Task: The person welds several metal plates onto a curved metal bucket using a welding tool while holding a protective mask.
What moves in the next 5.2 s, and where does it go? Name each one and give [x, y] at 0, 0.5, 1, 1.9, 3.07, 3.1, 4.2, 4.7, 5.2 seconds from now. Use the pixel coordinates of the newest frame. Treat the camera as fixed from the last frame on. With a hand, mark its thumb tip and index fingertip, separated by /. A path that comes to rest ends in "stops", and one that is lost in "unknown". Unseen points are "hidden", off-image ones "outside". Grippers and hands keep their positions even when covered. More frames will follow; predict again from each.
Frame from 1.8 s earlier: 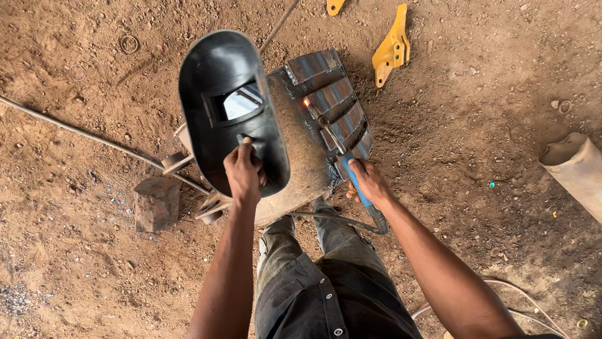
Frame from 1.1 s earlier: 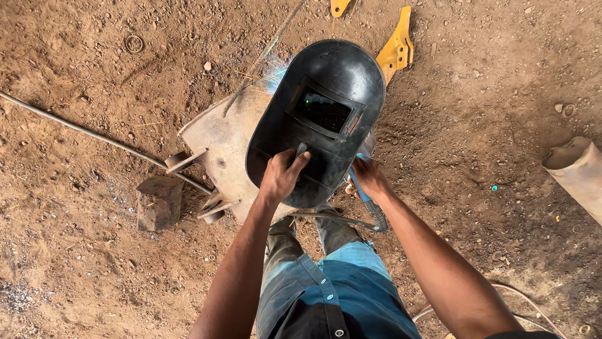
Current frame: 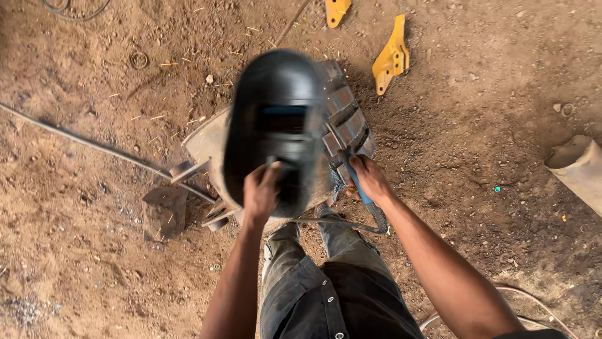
black handheld welding mask: [275, 133] [183, 246] [192, 233] [208, 207] [202, 178] [202, 180] [245, 118] [247, 112] [297, 118]
blue-handled welding torch: [352, 169] [390, 180] [406, 197] [553, 134] [568, 215] [564, 225] [384, 162] [372, 157] [372, 156]
left hand: [276, 162]/[282, 174] [195, 243]/[203, 253] [204, 238]/[215, 249] [217, 220]/[229, 230] [218, 196]/[230, 210] [216, 199]/[229, 212] [254, 143]/[260, 161] [256, 137]/[263, 154] [290, 146]/[284, 161]
right hand: [352, 157]/[347, 167] [399, 175]/[387, 168] [418, 195]/[400, 187] outside/[526, 119] outside/[533, 201] outside/[530, 211] [382, 165]/[386, 169] [368, 161]/[380, 167] [371, 160]/[382, 166]

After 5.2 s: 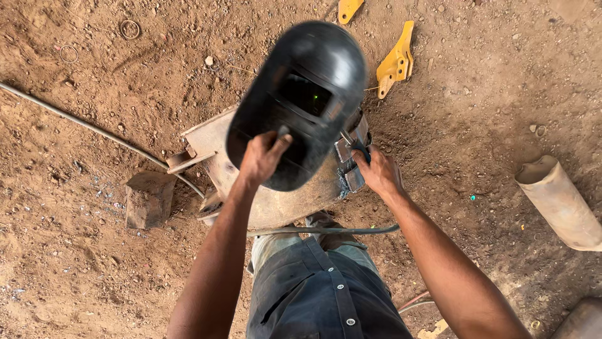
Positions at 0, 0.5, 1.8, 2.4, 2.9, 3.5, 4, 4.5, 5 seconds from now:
black handheld welding mask: [296, 106] [315, 117] [321, 119] stops
left hand: [287, 133]/[279, 147] [302, 145]/[292, 153] stops
right hand: [358, 154]/[367, 160] [358, 155]/[367, 155] [357, 155]/[365, 146] [357, 157]/[364, 148] [356, 155]/[365, 143] [358, 154]/[365, 140] [357, 153]/[365, 145] stops

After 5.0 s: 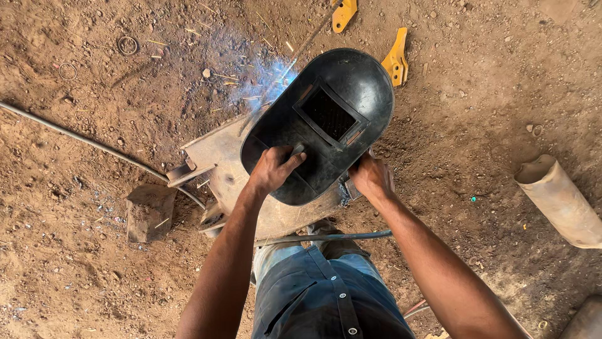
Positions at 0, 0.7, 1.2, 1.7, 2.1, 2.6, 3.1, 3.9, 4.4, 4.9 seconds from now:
black handheld welding mask: [317, 126] [317, 125] [315, 125] [316, 124] [316, 123] [317, 123] [317, 123] [315, 123] [302, 116] [218, 93]
blue-handled welding torch: [356, 165] [354, 165] [353, 164] [354, 164] [353, 164] [354, 164] [354, 164] [353, 163] [349, 154] [357, 159]
left hand: [304, 155]/[292, 163] [303, 154]/[292, 163] [303, 153]/[296, 158] [303, 153]/[295, 158] [304, 152]/[296, 159] [304, 152]/[297, 159] [305, 151]/[297, 159] [304, 151]/[297, 156] [294, 147]/[285, 162] [236, 127]/[239, 147]
right hand: [355, 160]/[361, 153] [354, 159]/[360, 151] [353, 161]/[361, 155] [356, 158]/[361, 147] [354, 160]/[361, 152] [355, 161]/[362, 145] [353, 159]/[360, 154] [353, 157]/[363, 147] [344, 153]/[356, 154] [355, 162]/[366, 165]

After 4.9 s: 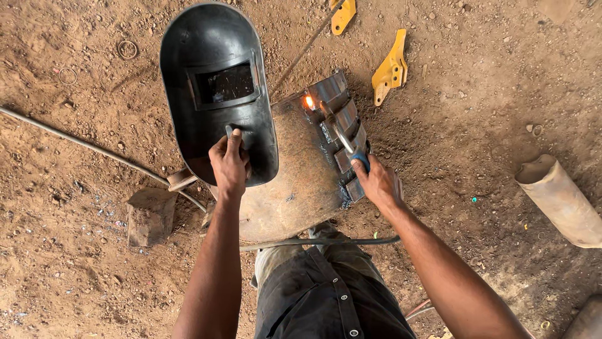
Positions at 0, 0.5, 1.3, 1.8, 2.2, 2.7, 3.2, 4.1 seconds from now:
black handheld welding mask: [219, 95] [243, 94] [317, 118] stops
left hand: [237, 129]/[240, 149] [255, 128]/[258, 148] [306, 149]/[298, 157] stops
right hand: [356, 163]/[367, 167] [350, 157]/[362, 160] [355, 156]/[360, 151] [356, 157]/[362, 161] [355, 159]/[362, 159] [355, 157]/[362, 157] [354, 158]/[362, 147] [357, 157]/[361, 145]

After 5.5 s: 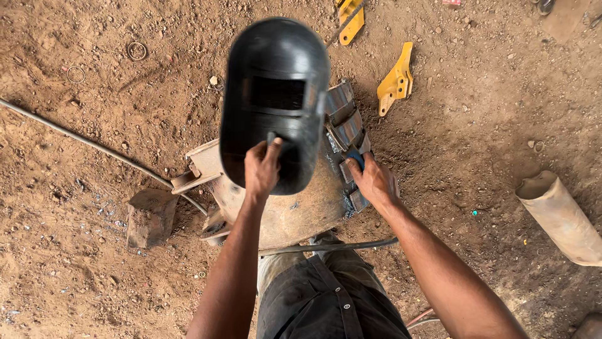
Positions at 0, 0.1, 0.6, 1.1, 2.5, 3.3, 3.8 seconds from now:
black handheld welding mask: [274, 106] [289, 111] [316, 118] [311, 119] [239, 139] [255, 121] [312, 129]
blue-handled welding torch: [354, 158] [353, 158] [357, 161] [356, 158] [370, 193] [360, 167] [360, 169]
left hand: [275, 138]/[278, 148] [287, 139]/[288, 154] [309, 150]/[297, 166] [305, 151]/[295, 168] [245, 165]/[247, 186] [264, 151]/[264, 170] [303, 159]/[295, 173]
right hand: [352, 162]/[363, 165] [353, 161]/[364, 164] [357, 161]/[362, 166] [353, 157]/[362, 161] [373, 187]/[366, 192] [363, 160]/[359, 163] [362, 156]/[356, 165]

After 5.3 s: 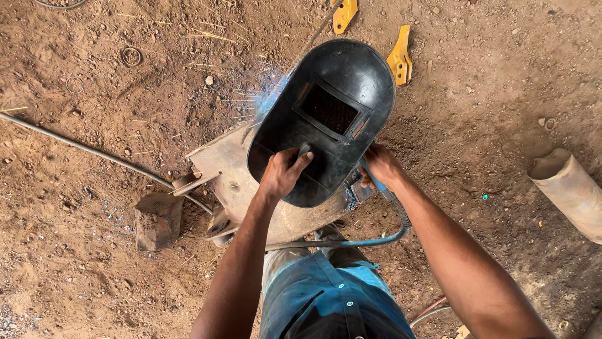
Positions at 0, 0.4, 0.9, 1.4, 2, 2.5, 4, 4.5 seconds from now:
black handheld welding mask: [321, 123] [321, 124] [244, 101] [248, 105] [315, 122] [314, 125] [210, 159] [248, 122]
blue-handled welding torch: [366, 166] [365, 167] [369, 164] [367, 162] [364, 166] [364, 165] [374, 176] [360, 155]
left hand: [310, 153]/[301, 167] [312, 153]/[303, 168] [257, 131]/[264, 147] [261, 137]/[266, 154] [307, 152]/[297, 170] [307, 154]/[297, 171] [221, 176]/[229, 192] [258, 150]/[262, 168]
right hand: [363, 145]/[360, 156] [361, 145]/[359, 159] [371, 155]/[367, 163] [370, 156]/[365, 161] [365, 155]/[362, 162] [364, 153]/[362, 159] [379, 170]/[373, 180] [361, 150]/[359, 155]

